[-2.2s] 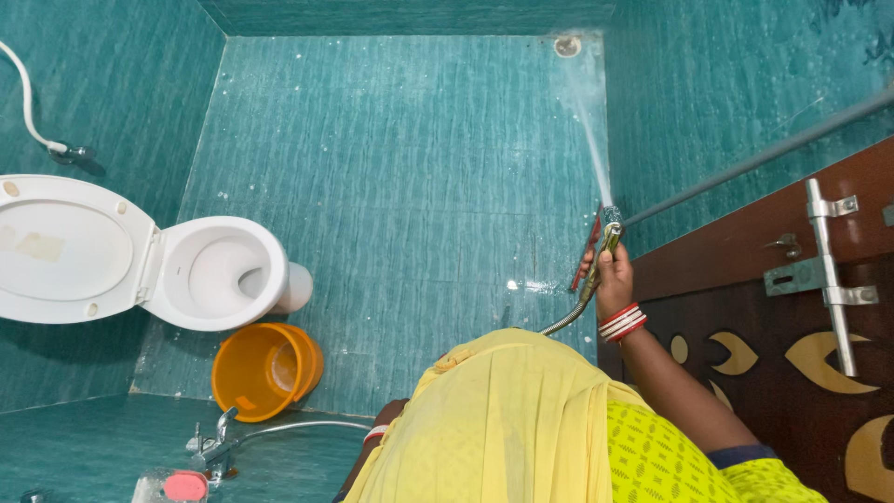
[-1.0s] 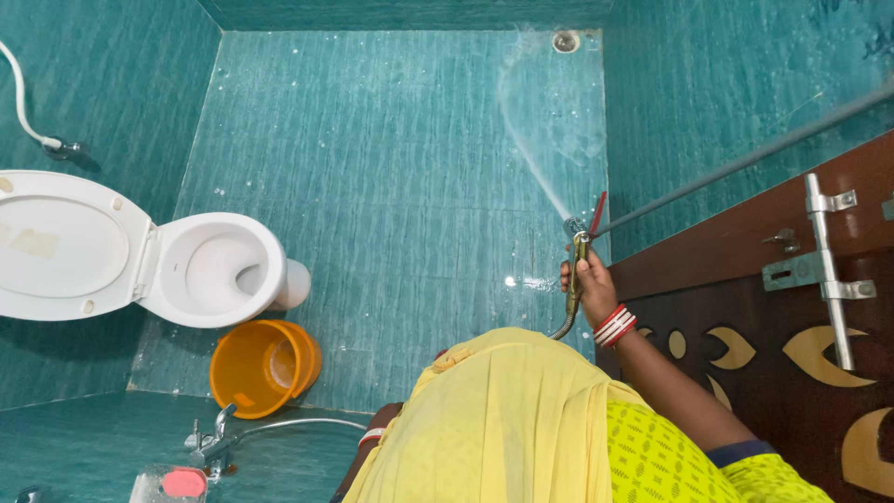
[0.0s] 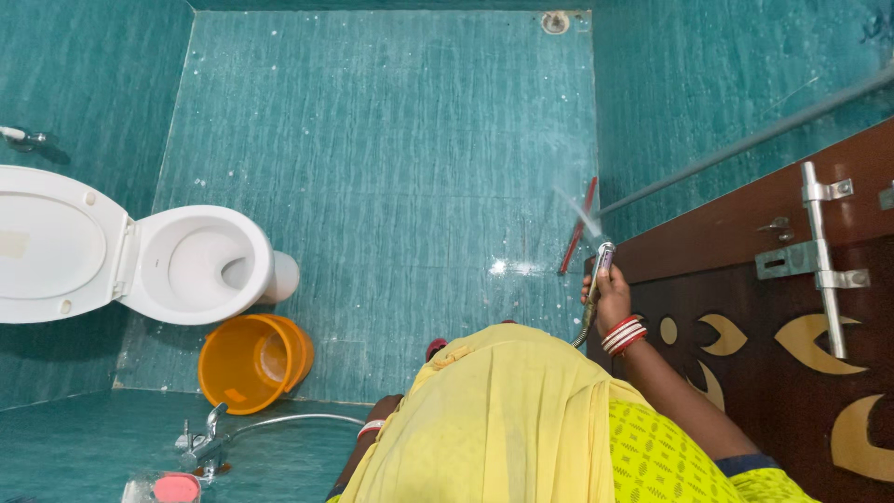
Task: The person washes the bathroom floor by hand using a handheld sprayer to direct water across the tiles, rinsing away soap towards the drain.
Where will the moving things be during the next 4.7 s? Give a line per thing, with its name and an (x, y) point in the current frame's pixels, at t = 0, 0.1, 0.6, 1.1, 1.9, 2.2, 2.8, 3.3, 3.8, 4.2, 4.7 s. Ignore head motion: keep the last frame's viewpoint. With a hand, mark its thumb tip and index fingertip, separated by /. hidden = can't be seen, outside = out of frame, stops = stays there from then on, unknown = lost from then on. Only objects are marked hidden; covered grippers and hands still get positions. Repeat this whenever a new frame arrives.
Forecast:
chrome handheld sprayer: (602, 261) (604, 260) (603, 256) (602, 257) (593, 257) (587, 257) (612, 241) stops
right hand: (600, 268)/(590, 264) (601, 266)/(592, 261) (600, 264)/(591, 263) (600, 265)/(591, 261) (591, 268)/(584, 261) (585, 266)/(577, 259) (608, 254)/(599, 243) stops

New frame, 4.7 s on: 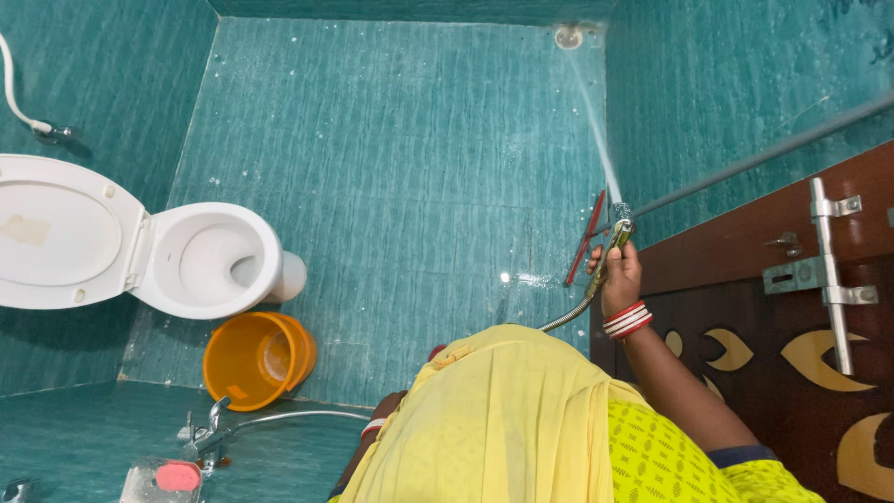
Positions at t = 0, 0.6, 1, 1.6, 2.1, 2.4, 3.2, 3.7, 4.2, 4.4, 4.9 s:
chrome handheld sprayer: (620, 235) (621, 234) (621, 235) (621, 235) (618, 249) (615, 254) (609, 256) (598, 256) (574, 262) (595, 251) (597, 249)
right hand: (613, 246)/(606, 233) (613, 246)/(606, 233) (613, 247)/(607, 234) (613, 247)/(606, 235) (614, 258)/(607, 249) (612, 261)/(604, 254) (607, 265)/(598, 257) (598, 264)/(589, 260) (582, 266)/(561, 262) (597, 261)/(579, 255) (598, 261)/(587, 253)

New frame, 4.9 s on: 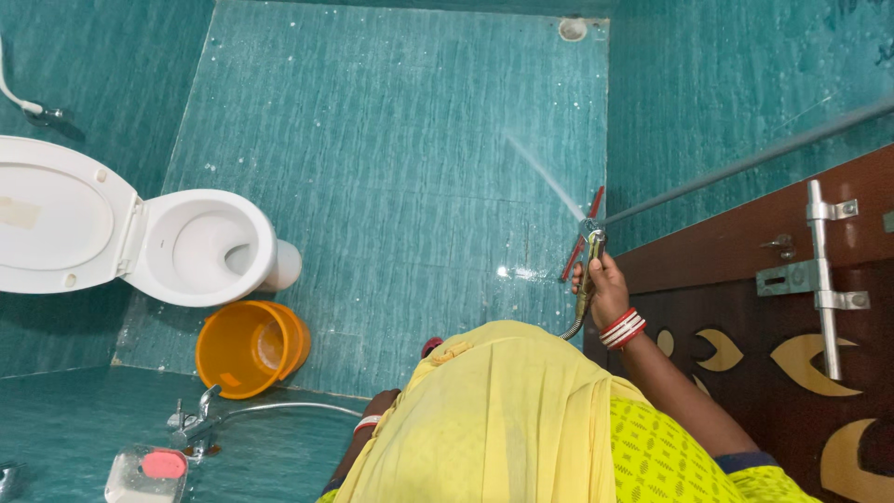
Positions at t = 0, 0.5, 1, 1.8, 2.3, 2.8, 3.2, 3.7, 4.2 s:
chrome handheld sprayer: (594, 247) (627, 236) (632, 231) (627, 232) stops
right hand: (594, 260)/(584, 251) (621, 246)/(611, 233) (626, 242)/(617, 228) (622, 243)/(614, 227) (618, 243)/(610, 228) stops

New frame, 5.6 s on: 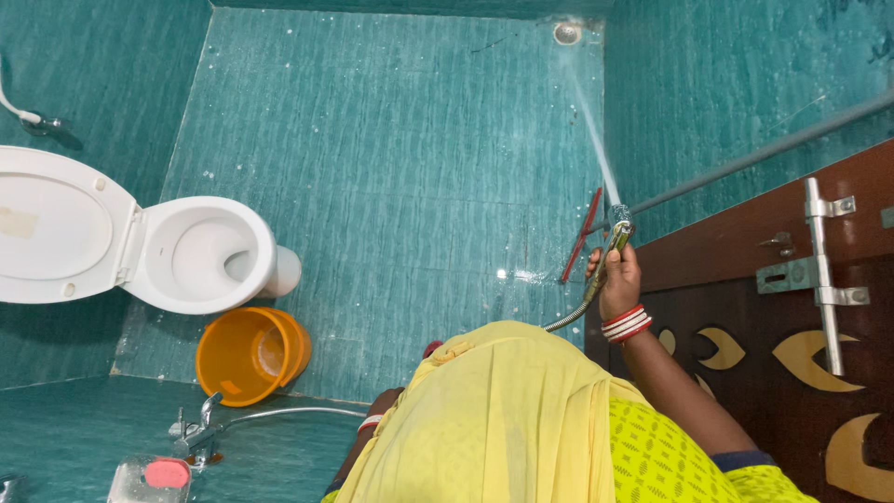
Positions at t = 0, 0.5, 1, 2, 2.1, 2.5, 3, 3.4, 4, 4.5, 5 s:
chrome handheld sprayer: (619, 238) (589, 253) (583, 259) (596, 266) (600, 267) (617, 259) (593, 261) (576, 256) (522, 240) (458, 215) (414, 184)
flexible metal hose: (332, 409) (334, 409) (334, 408) (335, 410) (335, 411) (335, 413) (382, 416) (398, 439) (394, 440) (367, 441) (370, 441)
left hand: (416, 396)/(413, 392) (417, 399)/(414, 396) (418, 396)/(413, 395) (419, 398)/(414, 395) (418, 398)/(414, 394) (415, 402)/(409, 400) (426, 407)/(416, 407) (438, 422)/(429, 424) (430, 417)/(424, 421) (407, 404)/(401, 407) (405, 410)/(403, 409)
right hand: (612, 249)/(603, 236) (594, 261)/(580, 256) (587, 266)/(569, 260) (595, 272)/(585, 269) (599, 273)/(590, 268) (616, 269)/(606, 261) (605, 263)/(582, 261) (589, 255)/(560, 255) (535, 235)/(509, 241) (466, 214)/(449, 216) (420, 189)/(407, 185)

